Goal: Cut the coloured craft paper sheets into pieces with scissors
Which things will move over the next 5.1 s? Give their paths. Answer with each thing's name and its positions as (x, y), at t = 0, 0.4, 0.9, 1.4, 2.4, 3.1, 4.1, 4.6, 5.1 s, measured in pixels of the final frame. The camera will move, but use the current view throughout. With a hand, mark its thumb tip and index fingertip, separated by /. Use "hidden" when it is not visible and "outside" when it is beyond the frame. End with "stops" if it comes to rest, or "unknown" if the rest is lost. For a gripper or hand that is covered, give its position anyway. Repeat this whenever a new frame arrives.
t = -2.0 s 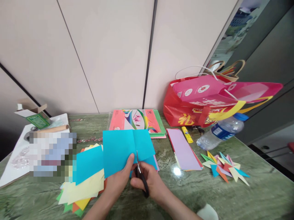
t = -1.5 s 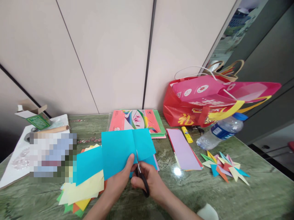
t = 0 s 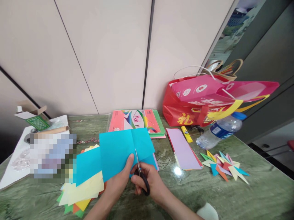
black-handled scissors: (141, 173) (142, 174) (142, 173) (142, 172) (143, 171) (143, 171) (144, 170) (140, 171) (156, 156)
blue paper sheet: (120, 152) (124, 154) (124, 154) (124, 154) (123, 153) (123, 153) (125, 154) (118, 142) (121, 171)
left hand: (128, 155)/(120, 153) (132, 159)/(125, 156) (132, 159)/(125, 156) (131, 158)/(126, 156) (133, 160)/(129, 156) (131, 159)/(127, 157) (133, 159)/(126, 155) (127, 152)/(124, 163) (120, 149)/(121, 149)
right hand: (130, 178)/(132, 175) (130, 182)/(135, 171) (130, 180)/(134, 170) (131, 177)/(136, 171) (131, 175)/(136, 171) (132, 173)/(135, 171) (131, 174)/(139, 177) (131, 180)/(131, 174) (148, 152)/(147, 149)

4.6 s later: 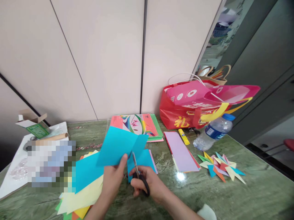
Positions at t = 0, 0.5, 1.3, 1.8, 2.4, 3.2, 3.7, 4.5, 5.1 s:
black-handled scissors: (139, 175) (153, 159) (156, 161) (145, 167) (139, 177) stops
blue paper sheet: (117, 147) (120, 174) (131, 157) (109, 148) (115, 151) (117, 153) stops
left hand: (126, 156)/(122, 167) (119, 153)/(119, 154) (144, 173)/(140, 158) (121, 149)/(123, 149) (125, 156)/(129, 160) (127, 155)/(125, 157) (127, 156)/(126, 157) (125, 157)/(124, 157) (127, 156)/(127, 155)
right hand: (130, 183)/(130, 177) (146, 155)/(145, 153) (148, 153)/(150, 153) (138, 165)/(136, 164) (132, 186)/(130, 177) (132, 185)/(130, 176) (131, 187)/(130, 176) (131, 184)/(130, 176) (131, 182)/(131, 177)

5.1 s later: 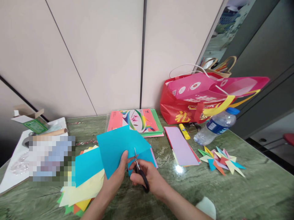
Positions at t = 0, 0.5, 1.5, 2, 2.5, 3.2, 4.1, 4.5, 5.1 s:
black-handled scissors: (139, 170) (139, 170) (142, 170) (142, 169) (142, 169) (142, 168) (142, 167) (142, 167) (149, 158)
blue paper sheet: (116, 149) (115, 149) (118, 150) (118, 151) (119, 151) (118, 151) (119, 150) (119, 147) (106, 143)
left hand: (127, 151)/(127, 150) (127, 151)/(128, 151) (125, 154)/(117, 151) (126, 154)/(116, 151) (127, 154)/(120, 152) (127, 155)/(117, 151) (125, 157)/(120, 151) (130, 151)/(130, 148) (118, 146)/(116, 137)
right hand: (130, 177)/(131, 172) (130, 176)/(131, 173) (133, 177)/(133, 167) (133, 174)/(131, 166) (132, 176)/(131, 167) (132, 173)/(132, 167) (131, 172)/(134, 171) (132, 172)/(134, 171) (146, 153)/(142, 152)

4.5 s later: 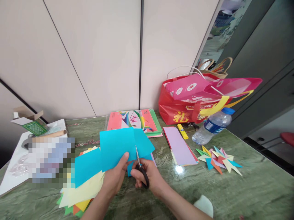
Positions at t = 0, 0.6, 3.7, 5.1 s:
black-handled scissors: (141, 167) (148, 158) (142, 165) (154, 157)
blue paper sheet: (118, 147) (105, 144) (104, 169) (104, 169)
long blue paper strip: hidden (134, 140) (132, 158) (134, 155)
left hand: (129, 151)/(129, 149) (117, 147)/(115, 138) (69, 143)/(46, 143) (124, 148)/(121, 151)
right hand: (130, 172)/(133, 171) (144, 153)/(141, 152) (141, 164)/(137, 164) (143, 156)/(148, 153)

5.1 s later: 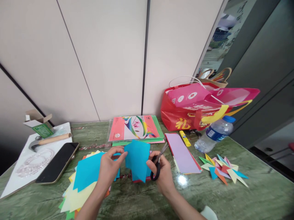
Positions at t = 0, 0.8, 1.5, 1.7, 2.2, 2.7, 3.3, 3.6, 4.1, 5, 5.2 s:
black-handled scissors: (157, 162) (159, 156) (164, 152) (164, 152) (149, 167) (144, 175) (145, 173) stops
long blue paper strip: (137, 159) (133, 152) (130, 151) (129, 151) (116, 135) (130, 143) (133, 145) stops
left hand: (128, 152)/(125, 154) (120, 147)/(119, 149) (116, 152)/(119, 151) (115, 151)/(117, 154) (107, 144)/(108, 141) (120, 150)/(120, 148) (122, 152)/(122, 150) stops
right hand: (147, 161)/(151, 157) (149, 157)/(152, 151) (155, 151)/(158, 147) (154, 150)/(157, 147) (141, 167)/(141, 158) (134, 186)/(134, 170) (136, 178)/(136, 168) (137, 178)/(136, 169) (137, 178)/(136, 169) (136, 175)/(136, 171) (136, 175)/(136, 171)

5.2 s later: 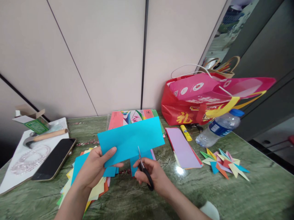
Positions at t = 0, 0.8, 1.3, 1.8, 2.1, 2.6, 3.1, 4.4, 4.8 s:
black-handled scissors: (144, 169) (145, 168) (145, 168) (145, 168) (145, 167) (147, 168) (147, 167) (144, 168) (149, 162)
long blue paper strip: (131, 141) (135, 144) (135, 144) (135, 143) (135, 143) (138, 147) (139, 147) (101, 145) (112, 140)
left hand: (119, 150)/(119, 146) (123, 152)/(122, 153) (122, 152)/(122, 151) (122, 152)/(123, 150) (122, 152)/(122, 152) (125, 155)/(126, 158) (126, 155)/(127, 158) (100, 143)/(98, 142) (116, 146)/(108, 152)
right hand: (134, 174)/(135, 169) (135, 176)/(138, 167) (135, 173)/(136, 166) (135, 172)/(136, 168) (135, 172)/(137, 169) (137, 172)/(138, 166) (136, 172)/(140, 167) (135, 173)/(136, 164) (140, 164)/(143, 157)

